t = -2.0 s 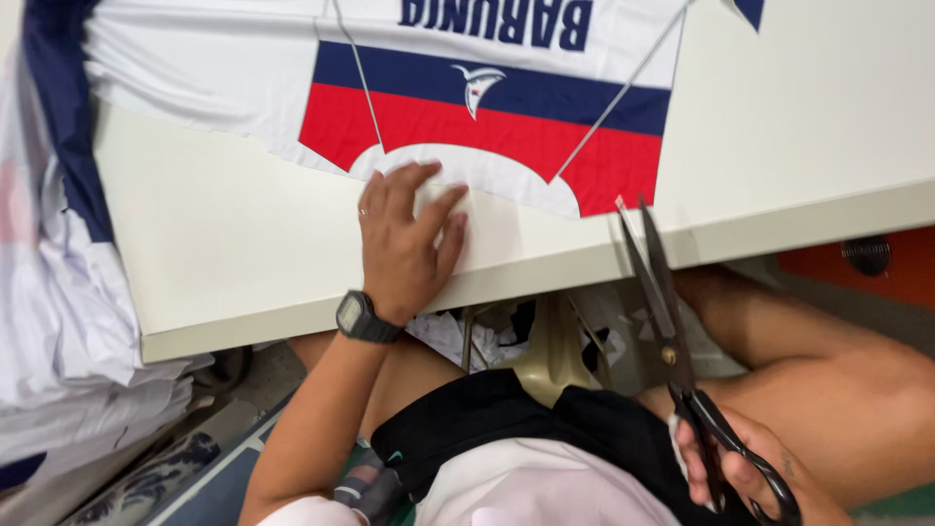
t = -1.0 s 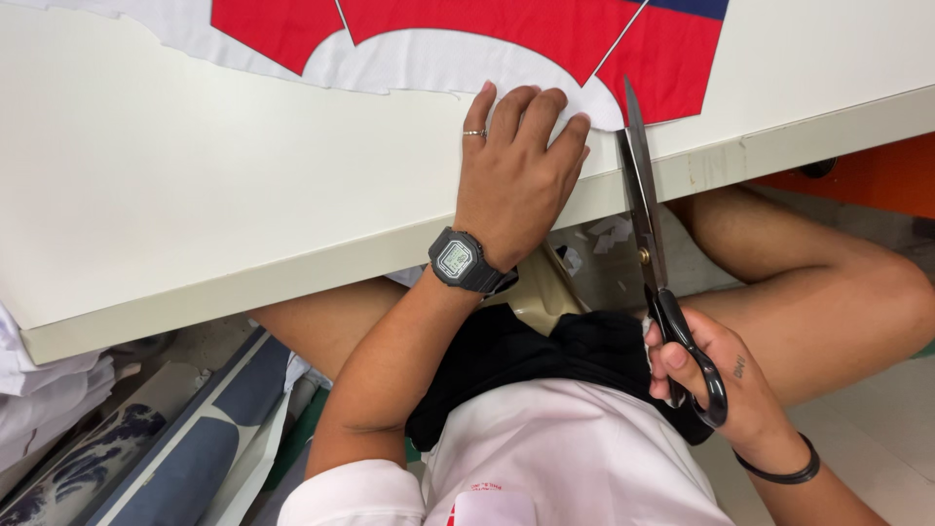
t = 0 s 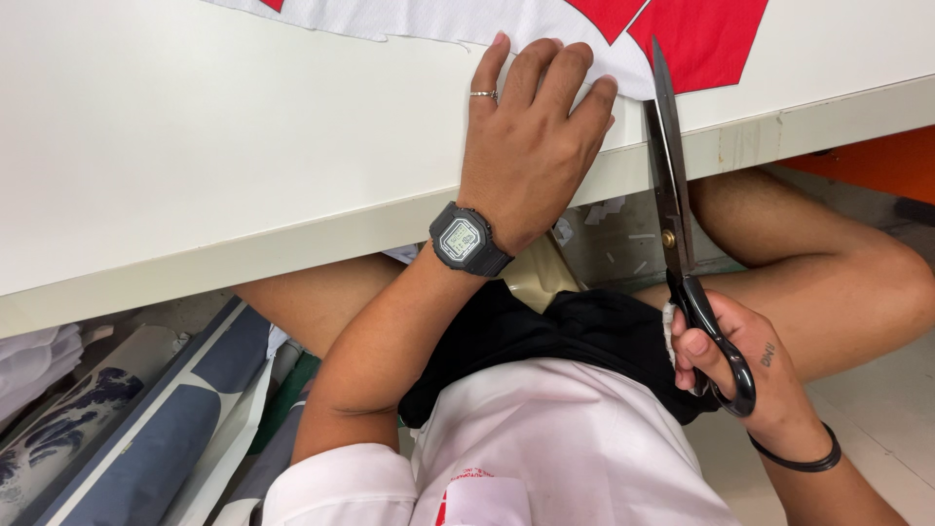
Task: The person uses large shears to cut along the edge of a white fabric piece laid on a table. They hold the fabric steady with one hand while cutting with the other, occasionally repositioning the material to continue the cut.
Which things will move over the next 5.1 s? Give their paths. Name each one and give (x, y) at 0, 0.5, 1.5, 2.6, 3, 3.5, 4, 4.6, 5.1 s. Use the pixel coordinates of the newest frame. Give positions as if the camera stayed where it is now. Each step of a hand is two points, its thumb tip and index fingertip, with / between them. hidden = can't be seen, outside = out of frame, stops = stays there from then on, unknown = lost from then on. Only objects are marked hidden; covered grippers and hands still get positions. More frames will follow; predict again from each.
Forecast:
large black-handled shears: (672, 241) (683, 240) (707, 226) (718, 197) (726, 194) (739, 179) (766, 156) (801, 177) outside
navy, red and white printed jersey fabric: (584, 23) (608, 28) (615, 29) (618, 4) (625, 3) outside outside outside outside
left hand: (602, 114)/(603, 81) (602, 114)/(600, 78) (593, 112)/(589, 76) (589, 115)/(579, 80) (584, 118)/(580, 79) (579, 117)/(575, 79) (578, 117)/(571, 87) (576, 119)/(565, 86) (563, 107)/(549, 99)
right hand: (687, 333)/(672, 333) (699, 330)/(695, 340) (730, 319)/(744, 323) (755, 293)/(766, 293) (774, 286)/(776, 283) (781, 271)/(801, 267) (811, 254)/(854, 236) (915, 255)/(869, 241) outside

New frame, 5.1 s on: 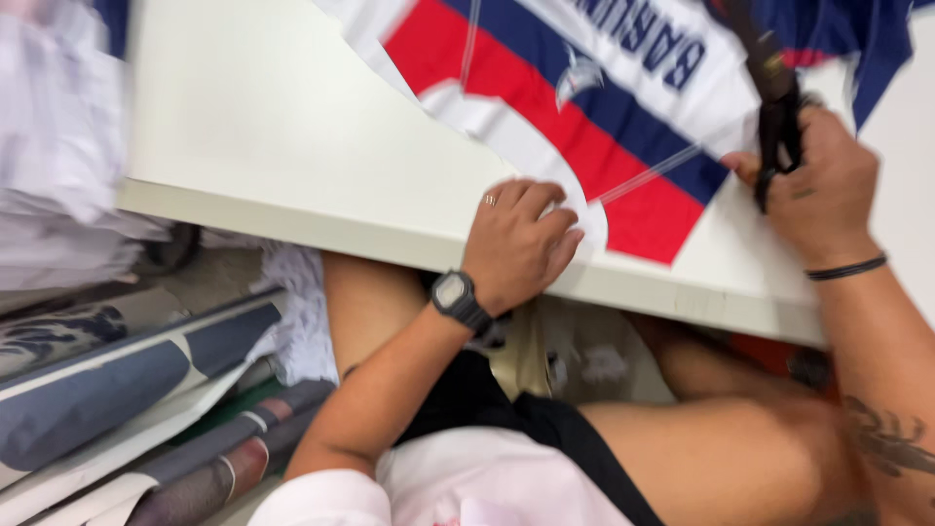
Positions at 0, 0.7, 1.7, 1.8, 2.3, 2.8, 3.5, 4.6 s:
large black-handled shears: (771, 73) (656, 155) (683, 322) (676, 318) (687, 274) (724, 252) (727, 237) (716, 235)
navy, red and white printed jersey fabric: (614, 80) (753, 6) (683, 144) (675, 141) (634, 133) (615, 132) (603, 132) (607, 135)
left hand: (573, 233)/(566, 223) outside (510, 227)/(500, 224) (509, 225)/(502, 219) (502, 218)/(496, 214) (492, 213)/(489, 212) (510, 216)/(494, 167) (508, 225)/(494, 173)
right hand: (727, 170)/(779, 145) (645, 239)/(685, 210) (753, 408)/(740, 389) (748, 398)/(738, 383) (766, 351)/(772, 329) (830, 324)/(819, 291) (830, 300)/(825, 268) (815, 296)/(815, 267)

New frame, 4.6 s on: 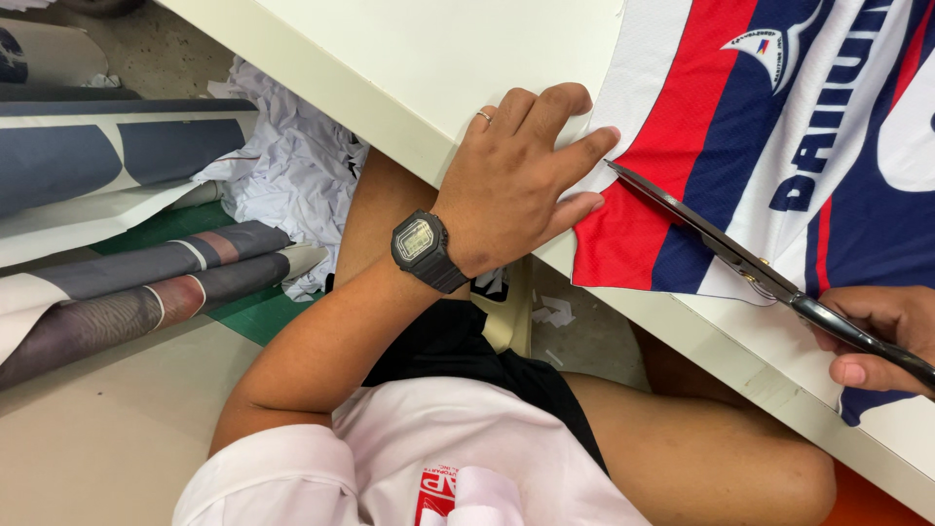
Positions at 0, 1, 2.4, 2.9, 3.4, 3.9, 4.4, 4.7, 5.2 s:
large black-handled shears: (760, 275) (818, 310) (546, 340) (545, 316) (549, 314) (561, 325) (577, 332) (583, 331) (598, 309)
navy, red and white printed jersey fabric: (789, 146) (858, 153) (784, 220) (747, 212) (745, 199) (748, 196) (752, 193) (750, 191) (780, 182)
left hand: (589, 203)/(609, 133) (596, 203)/(606, 142) (575, 233)/(600, 205) (566, 204)/(586, 194) (570, 201)/(590, 190) unknown
right hand: (835, 376)/(841, 344) (816, 406)/(848, 381) (497, 425)/(489, 410) (491, 408)/(477, 392) (496, 399)/(479, 392) (514, 406)/(502, 423) (536, 411)/(529, 431) (538, 410)/(540, 435) (576, 405)/(558, 404)

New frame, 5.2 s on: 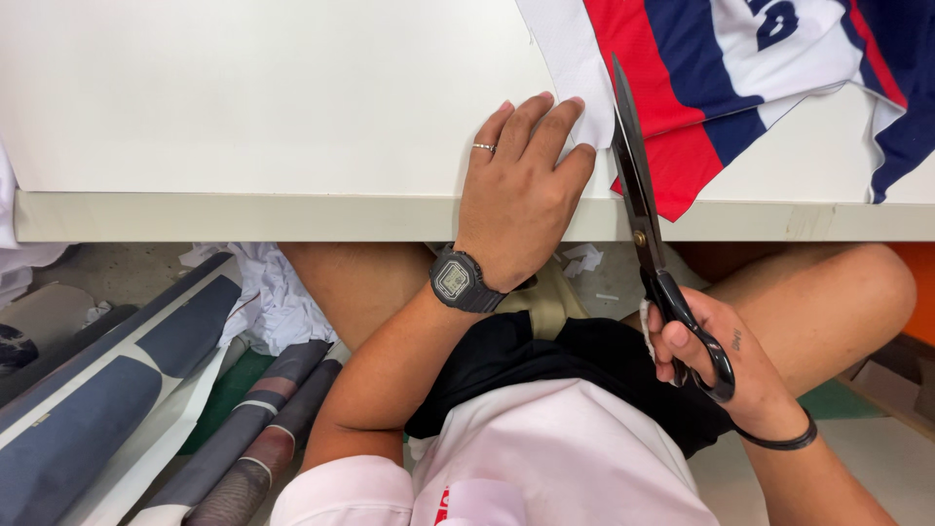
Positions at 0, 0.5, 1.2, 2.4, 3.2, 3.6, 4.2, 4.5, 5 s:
large black-handled shears: (644, 241) (637, 216) (655, 211) (648, 165) (653, 146) (648, 123) (643, 120) (645, 118) (648, 99)
navy, red and white printed jersey fabric: (738, 66) (733, 59) (739, 52) outside outside outside outside outside outside
left hand: (573, 166)/(580, 152) (569, 165)/(574, 149) (567, 165)/(576, 149) (563, 165)/(563, 158) (563, 166)/(563, 158) (563, 163)/(562, 156) stops
right hand: (674, 327)/(655, 333) (658, 301)/(649, 313) (664, 291)/(680, 312) (690, 239)/(681, 261) (703, 216)/(692, 243) (694, 189)/(687, 217) (683, 185)/(691, 216) (682, 183)/(693, 213) (704, 162)/(699, 192)

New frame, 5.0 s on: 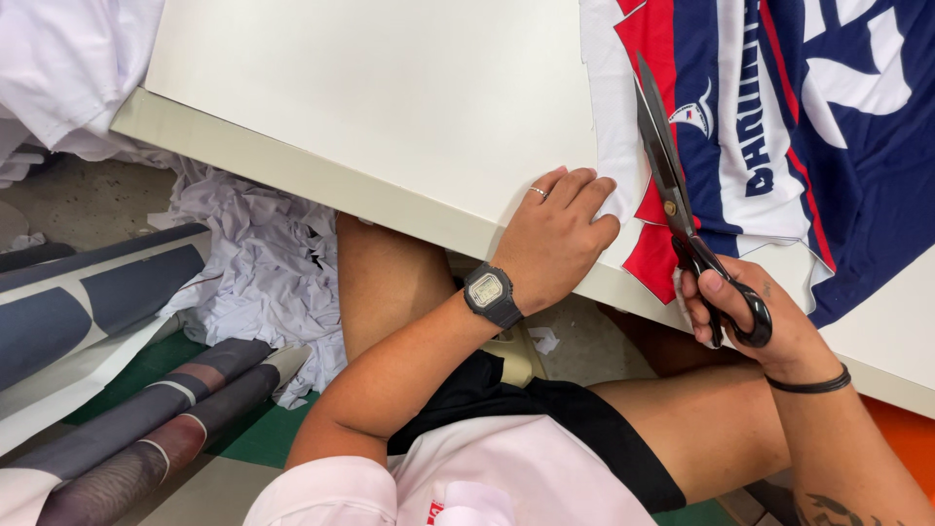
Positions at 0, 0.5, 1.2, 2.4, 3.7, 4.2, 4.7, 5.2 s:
large black-handled shears: (673, 207) (675, 193) (684, 188) (696, 155) (799, 167) (855, 198) (684, 362) (594, 369)
navy, red and white printed jersey fabric: (789, 129) (790, 124) hidden (808, 97) (881, 32) (875, 77) (831, 163) (759, 180)
right hand: (705, 272)/(688, 295) (702, 256)/(692, 282) (696, 255)/(716, 289) (727, 218)/(740, 252) (755, 257)/(811, 233) (829, 270)/(872, 240) (702, 480)/(657, 440) (597, 460)/(570, 453)

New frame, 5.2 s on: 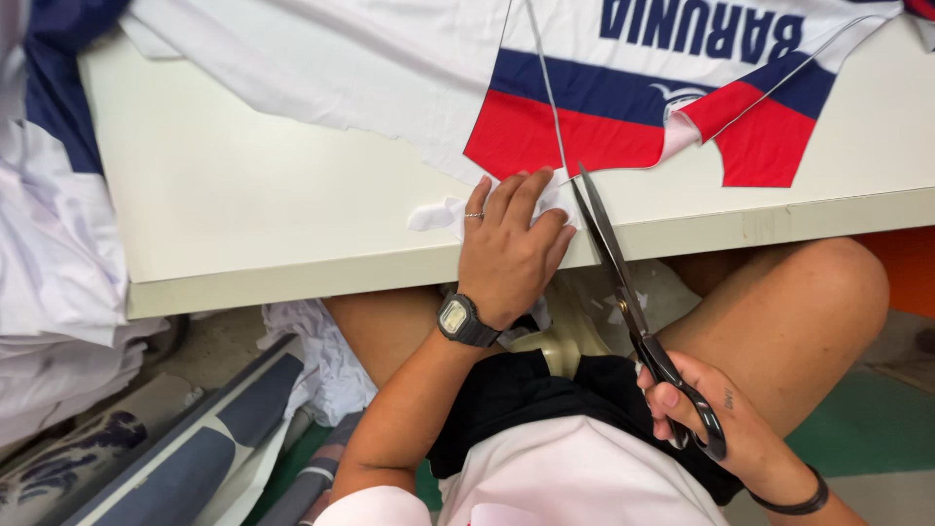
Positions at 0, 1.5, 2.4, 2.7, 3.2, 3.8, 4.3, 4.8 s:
large black-handled shears: (628, 304) (594, 301) (592, 302) (591, 301) (589, 299) (581, 296) (577, 285) (581, 281)
navy, red and white printed jersey fabric: (657, 66) (604, 107) (598, 107) (600, 109) (603, 108) (594, 106) (587, 104) (587, 101)
left hand: (567, 228)/(557, 219) (561, 215)/(544, 214) (558, 214)/(541, 216) (556, 215)/(541, 215) (556, 213)/(539, 215) stops
right hand: (659, 388)/(645, 388) (602, 383)/(594, 390) (596, 378)/(598, 398) (606, 380)/(593, 393) (600, 378)/(594, 392) (598, 374)/(583, 385) (594, 362)/(579, 375) (593, 358)/(584, 374)

